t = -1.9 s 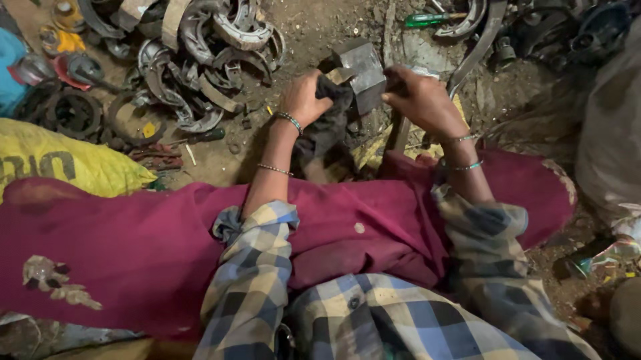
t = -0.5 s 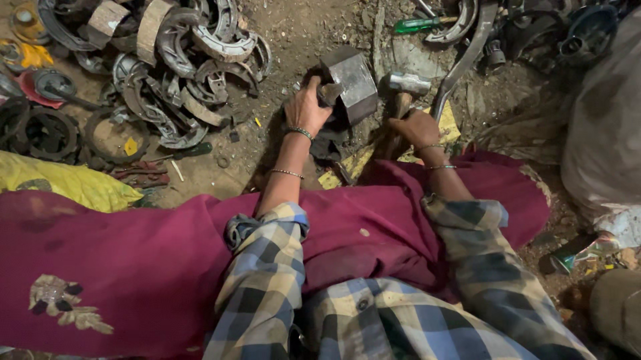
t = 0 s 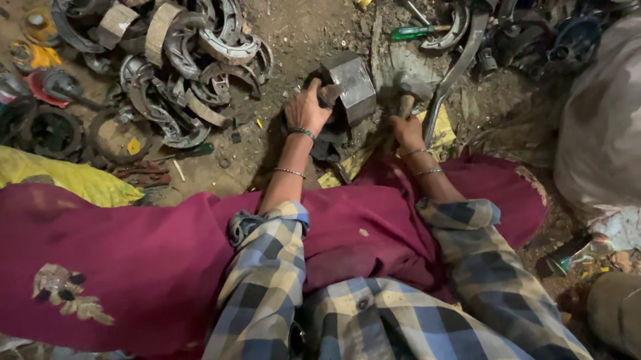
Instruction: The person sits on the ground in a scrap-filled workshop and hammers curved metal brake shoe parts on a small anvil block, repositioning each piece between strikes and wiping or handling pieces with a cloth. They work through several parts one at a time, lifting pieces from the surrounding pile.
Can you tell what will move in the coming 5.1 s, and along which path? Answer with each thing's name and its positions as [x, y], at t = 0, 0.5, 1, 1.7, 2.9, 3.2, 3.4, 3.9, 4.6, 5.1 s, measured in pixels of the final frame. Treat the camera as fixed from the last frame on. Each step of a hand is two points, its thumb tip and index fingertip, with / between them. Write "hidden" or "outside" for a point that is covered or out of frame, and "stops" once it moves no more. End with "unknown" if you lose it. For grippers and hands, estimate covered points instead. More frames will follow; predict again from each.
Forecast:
small sledgehammer with wooden handle: [408, 102] [417, 88] [409, 64] [481, 66] [392, 48] [418, 86] [353, 108] [441, 93] [436, 86] [406, 47]
dark rag: [327, 140] [321, 141] [324, 137] [321, 143] [320, 158] [320, 158] [317, 158] [322, 158] stops
curved brake shoe with tan lining: [330, 93] [325, 94] [326, 92] [324, 96] [318, 109] [319, 109] [310, 108] [315, 112] stops
left hand: [330, 107]/[319, 82] [323, 105]/[313, 81] [322, 102]/[313, 80] [319, 110]/[308, 90] [311, 121]/[302, 107] [315, 121]/[302, 105] [311, 124]/[293, 99] [311, 123]/[298, 107] [310, 126]/[298, 111] [307, 127]/[298, 113]
right hand: [387, 103]/[389, 100] [393, 92]/[401, 88] [386, 102]/[392, 77] [466, 115]/[448, 73] [386, 70]/[388, 74] [455, 102]/[413, 57] [352, 121]/[366, 107] [477, 79]/[454, 65] [510, 52]/[480, 42] [403, 88]/[407, 99]

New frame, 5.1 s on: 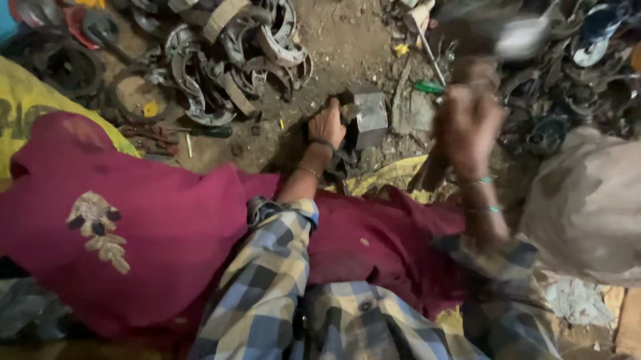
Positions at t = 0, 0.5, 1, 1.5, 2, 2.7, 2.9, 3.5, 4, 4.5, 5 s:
small sledgehammer with wooden handle: [481, 65] [387, 110] [532, 80] [543, 51] [409, 102] [401, 112] [475, 90] [420, 102] [593, 110] [441, 107] [555, 128]
right hand: [459, 101]/[458, 112] [382, 127]/[398, 115] [584, 80]/[577, 52] [506, 89]/[500, 87] [401, 121]/[411, 120] [395, 133]/[407, 127] [459, 120]/[461, 120] [401, 118]/[418, 115] [585, 129]/[588, 99] [423, 130]/[430, 130] [521, 159]/[516, 117]

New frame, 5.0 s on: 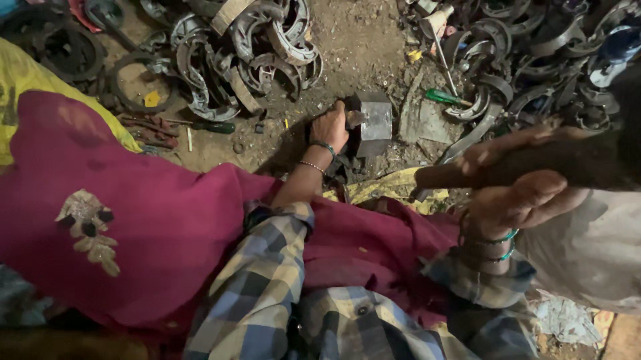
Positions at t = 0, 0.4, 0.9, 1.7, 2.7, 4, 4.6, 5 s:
small sledgehammer with wooden handle: [561, 162] [457, 104] [391, 128] [406, 124] [422, 130] [435, 132] stops
dark rag: [344, 162] [340, 167] [338, 166] [336, 165] [336, 168] [346, 136] [309, 149] [328, 150]
left hand: [342, 128]/[338, 111] [340, 122]/[340, 110] [341, 125]/[337, 109] [338, 125]/[337, 104] [337, 124]/[335, 105] [325, 134]/[333, 114] [312, 146]/[310, 122] [332, 143]/[330, 108]
right hand: [523, 188]/[522, 144] [437, 133]/[441, 134] [396, 145]/[416, 130] [398, 148]/[412, 144] [413, 145]/[416, 153] [378, 125]/[388, 113] outside [369, 119]/[362, 103]

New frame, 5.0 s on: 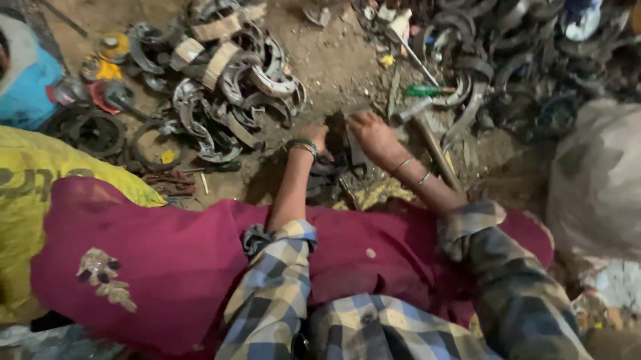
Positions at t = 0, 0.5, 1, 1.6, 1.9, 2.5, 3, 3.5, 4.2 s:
dark rusty curved brake shoe: hidden hidden hidden [194, 120] [194, 120] [186, 110] [220, 69] [372, 106] [394, 138]
left hand: [334, 162]/[325, 132] [340, 134]/[328, 118] [334, 118]/[323, 103] [268, 94]/[253, 87] [237, 107]/[201, 106] [185, 120]/[173, 119] [222, 76]/[223, 67] [359, 113]/[361, 113] [327, 166]/[328, 128]
right hand: [356, 131]/[346, 119] [364, 155]/[366, 150] [421, 3]/outside [388, 141]/[389, 131] [383, 153]/[386, 145] [381, 159]/[382, 146] [385, 151]/[385, 141] [366, 146]/[372, 120] [397, 121]/[394, 122]

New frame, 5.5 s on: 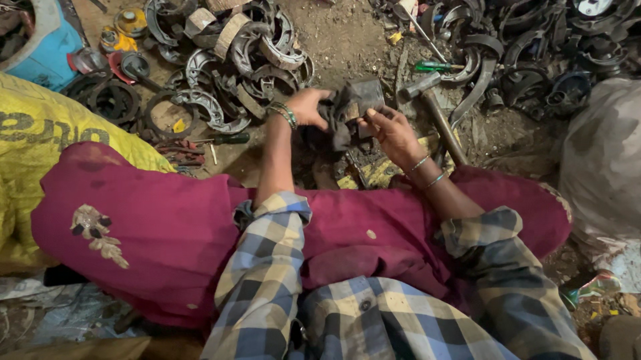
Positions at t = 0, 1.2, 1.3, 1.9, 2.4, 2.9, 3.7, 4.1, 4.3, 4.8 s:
small sledgehammer with wooden handle: [433, 108] [433, 108] [433, 108] [439, 97] [436, 91] [425, 78] [420, 37] [484, 29] [437, 43] [401, 62]
dark rag: [329, 128] [333, 141] [333, 141] [338, 143] [340, 143] [340, 144] [348, 138] stops
left hand: [329, 131]/[334, 90] [344, 124]/[333, 91] [346, 122]/[334, 87] [346, 120]/[339, 95] [346, 122]/[341, 95] [346, 121]/[341, 95] [353, 121]/[349, 96] [351, 118]/[347, 95] stops
right hand: [368, 106]/[363, 102] [451, 72]/[449, 64] [464, 75]/[469, 65] [430, 125]/[445, 119] [418, 113]/[424, 119] [408, 102]/[416, 101] [389, 43]/[400, 37] [430, 43]/[439, 40] [417, 52]/[422, 37] [391, 95]/[406, 81]

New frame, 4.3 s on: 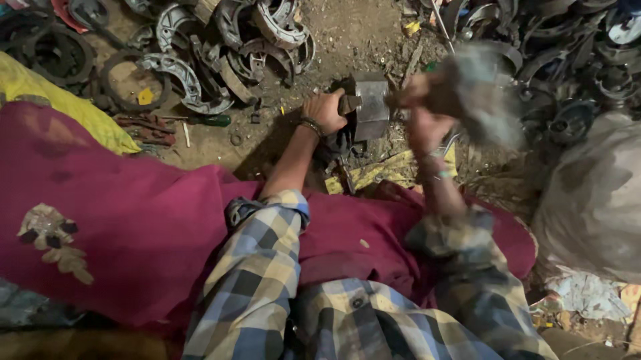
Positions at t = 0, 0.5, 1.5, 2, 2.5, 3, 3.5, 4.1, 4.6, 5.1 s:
small sledgehammer with wooden handle: [461, 95] [412, 93] [462, 99] [403, 101] [438, 96] [392, 111] [583, 105] [551, 64] [397, 79] [427, 102]
left hand: [342, 119]/[344, 92] [341, 115]/[340, 90] [338, 113]/[335, 94] [340, 105]/[333, 88] [343, 113]/[339, 91] [341, 112]/[337, 93] [344, 111]/[339, 91] [342, 110]/[337, 92] [342, 115]/[336, 94] [344, 110]/[338, 92]
right hand: [432, 82]/[440, 62] [392, 118]/[411, 103] [427, 129]/[431, 119] [393, 125]/[408, 119] [412, 124]/[424, 111] [382, 134]/[398, 121] [537, 120]/[548, 99] [484, 92]/[486, 89] [388, 111]/[406, 106] [397, 111]/[421, 102]

